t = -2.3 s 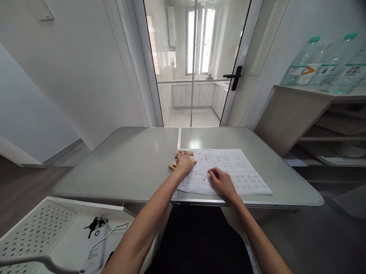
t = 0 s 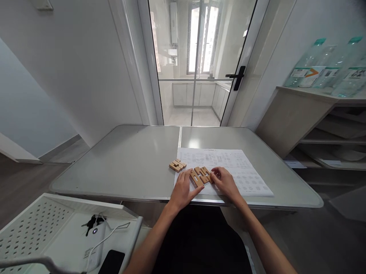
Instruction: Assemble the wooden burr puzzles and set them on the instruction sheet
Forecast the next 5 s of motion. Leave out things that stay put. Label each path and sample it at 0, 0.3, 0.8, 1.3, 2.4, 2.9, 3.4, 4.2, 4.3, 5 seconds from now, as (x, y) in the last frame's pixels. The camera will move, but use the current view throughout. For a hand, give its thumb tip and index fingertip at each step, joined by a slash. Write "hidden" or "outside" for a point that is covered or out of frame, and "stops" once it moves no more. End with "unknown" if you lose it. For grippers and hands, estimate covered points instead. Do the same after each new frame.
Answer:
dark wooden puzzle piece: (196, 180) (195, 177) (192, 175) (191, 175) (190, 180) (190, 179) (191, 181) (187, 176) stops
dark wooden puzzle piece: (201, 175) (201, 175) (202, 177) (200, 177) (199, 183) (198, 183) (195, 186) (192, 179) stops
dark wooden puzzle piece: (206, 173) (200, 173) (200, 173) (200, 173) (200, 173) (200, 173) (200, 173) (199, 174) (199, 174) (201, 167)
left hand: (202, 187)/(194, 170) (201, 186)/(192, 167) (197, 182)/(189, 166) (192, 185)/(190, 166) (201, 199)/(199, 175) (199, 198)/(199, 176) (193, 182)/(198, 177) (187, 172)/(189, 176) stops
right hand: (212, 173)/(212, 173) (209, 177)/(213, 180) (209, 177)/(212, 187) (207, 179)/(211, 187) (201, 180)/(203, 190) (201, 179)/(201, 188) (194, 186)/(197, 189) (203, 179)/(206, 176) (203, 180)/(206, 179) (210, 170)/(210, 174)

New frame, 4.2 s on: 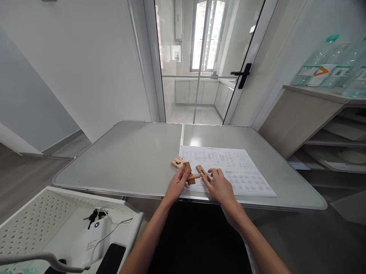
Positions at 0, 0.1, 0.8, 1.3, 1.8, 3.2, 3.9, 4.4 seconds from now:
dark wooden puzzle piece: (189, 174) (190, 174) (190, 175) (189, 176) (187, 175) (182, 185) (185, 189) (188, 191)
dark wooden puzzle piece: (194, 177) (195, 177) (195, 176) (193, 177) (190, 181) (186, 186) hidden hidden
dark wooden puzzle piece: (202, 172) (202, 172) (205, 165) (193, 175) (186, 177) (180, 181) (185, 183) (186, 184)
left hand: (189, 169)/(191, 174) (190, 170)/(192, 175) (188, 169)/(191, 175) (187, 169)/(192, 174) (182, 168)/(188, 165) (175, 167)/(185, 173) (186, 170)/(186, 178) (187, 171)/(188, 179)
right hand: (205, 177)/(208, 175) (204, 178)/(207, 178) (213, 168)/(212, 172) (204, 173)/(200, 176) (196, 176)/(195, 180) (193, 178)/(190, 180) (195, 180)/(193, 182) (197, 180)/(195, 183)

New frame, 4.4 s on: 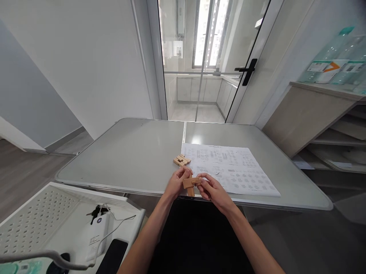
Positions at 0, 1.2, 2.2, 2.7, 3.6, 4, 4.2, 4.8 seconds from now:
dark wooden puzzle piece: (190, 189) (188, 182) (206, 174) (214, 175) (211, 177) (228, 163) (240, 156) (240, 150)
dark wooden puzzle piece: hidden hidden (199, 183) (209, 189) (203, 182) (222, 162) (236, 154) (239, 150)
dark wooden puzzle piece: (192, 182) (188, 184) (208, 187) (221, 187) (216, 179) (228, 162) (240, 155) (240, 150)
left hand: (190, 169)/(190, 176) (187, 167)/(192, 174) (218, 200)/(216, 171) (222, 205)/(226, 168) (218, 193)/(214, 164) (186, 169)/(186, 163) (178, 166)/(177, 164) (178, 169)/(179, 169)
right hand: (200, 178)/(197, 180) (197, 179)/(195, 183) (216, 180)/(205, 176) (215, 184)/(207, 180) (220, 176)/(212, 179) (236, 161)/(235, 165) (245, 155)/(248, 158) (243, 150)/(248, 153)

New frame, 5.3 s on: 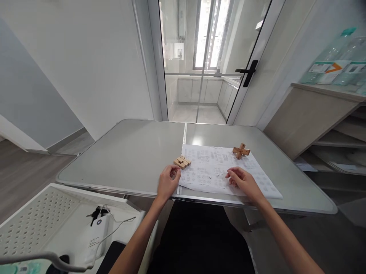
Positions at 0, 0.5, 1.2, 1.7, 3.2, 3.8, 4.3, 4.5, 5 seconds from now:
light wooden puzzle piece: (180, 164) (183, 163) (183, 164) (182, 164) (189, 175) (193, 180) (190, 179) (189, 176) (193, 174)
light wooden puzzle piece: (182, 162) (185, 162) (186, 162) (184, 162) (193, 173) (199, 178) stops
light wooden puzzle piece: (185, 160) (187, 159) (188, 160) (186, 160) (196, 171) (201, 179) (201, 179) (202, 180) (208, 174)
left hand: (179, 171)/(180, 171) (192, 166)/(183, 154) (189, 165)/(183, 154) (188, 165)/(181, 154) (197, 179)/(194, 166) (203, 189)/(201, 168) (196, 191)/(192, 171) (195, 187)/(190, 167) (198, 184)/(192, 166)
right hand: (228, 172)/(228, 173) (227, 175)/(225, 177) (227, 174)/(226, 177) (226, 174)/(225, 177) (224, 174)/(223, 176) (205, 179)/(204, 182) (202, 186)/(201, 177) (201, 187)/(202, 182) (210, 182)/(209, 177)

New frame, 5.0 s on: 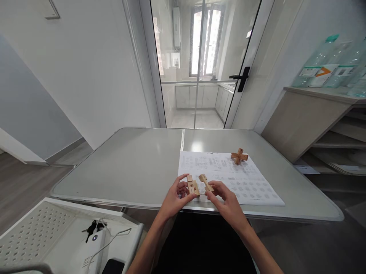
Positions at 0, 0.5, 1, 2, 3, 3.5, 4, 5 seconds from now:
light wooden puzzle piece: (190, 184) (193, 186) (195, 186) (195, 187) (195, 191) (195, 191) (195, 187) (185, 183)
light wooden puzzle piece: (206, 183) (196, 186) (195, 187) (195, 188) (196, 188) (195, 188) (195, 187) (184, 180)
left hand: (197, 194)/(190, 175) (199, 197)/(193, 179) (201, 200)/(195, 181) (202, 203)/(195, 183) (192, 188)/(194, 184) (193, 189)/(195, 184) (198, 195)/(196, 184) (193, 187)/(184, 176)
right hand: (208, 192)/(207, 186) (201, 190)/(199, 185) (200, 190)/(197, 184) (200, 190)/(197, 186) (201, 189)/(197, 187) (201, 189)/(197, 188) (202, 187)/(198, 188) (195, 197)/(196, 183)

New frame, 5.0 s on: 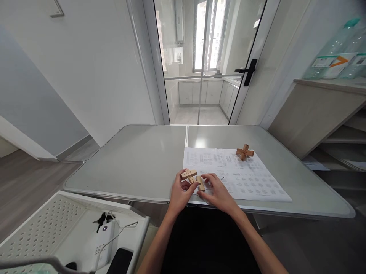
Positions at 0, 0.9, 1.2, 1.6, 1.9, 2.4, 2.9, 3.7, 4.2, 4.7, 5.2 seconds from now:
light wooden puzzle piece: (189, 177) (190, 177) (190, 176) (189, 178) (191, 178) (194, 180) (195, 181) (193, 181) (194, 183) (199, 182) (242, 167)
light wooden puzzle piece: (201, 184) (200, 184) (200, 182) (194, 176) (193, 176) (195, 175) (195, 178) (194, 178) (194, 182) (197, 181) (243, 167)
light wooden puzzle piece: (189, 174) (189, 175) (189, 175) (187, 175) (188, 175) (191, 175) (192, 177) (190, 177) (191, 181) (195, 180) (241, 166)
left hand: (197, 182)/(188, 171) (198, 183)/(189, 171) (198, 183)/(189, 171) (198, 182)/(189, 172) (200, 184)/(191, 171) (202, 188)/(192, 172) (203, 191)/(195, 173) (201, 189)/(193, 173) (201, 193)/(194, 175) (203, 193)/(196, 172) (200, 187)/(196, 175)
right hand: (199, 191)/(200, 178) (200, 185)/(200, 184) (199, 183)/(199, 184) (199, 177)/(200, 175) (199, 176)/(200, 174) (202, 179)/(201, 176) (201, 181)/(200, 178) (201, 181)/(199, 176) (199, 178)/(205, 191) (204, 177)/(211, 193) (245, 165)/(249, 181)

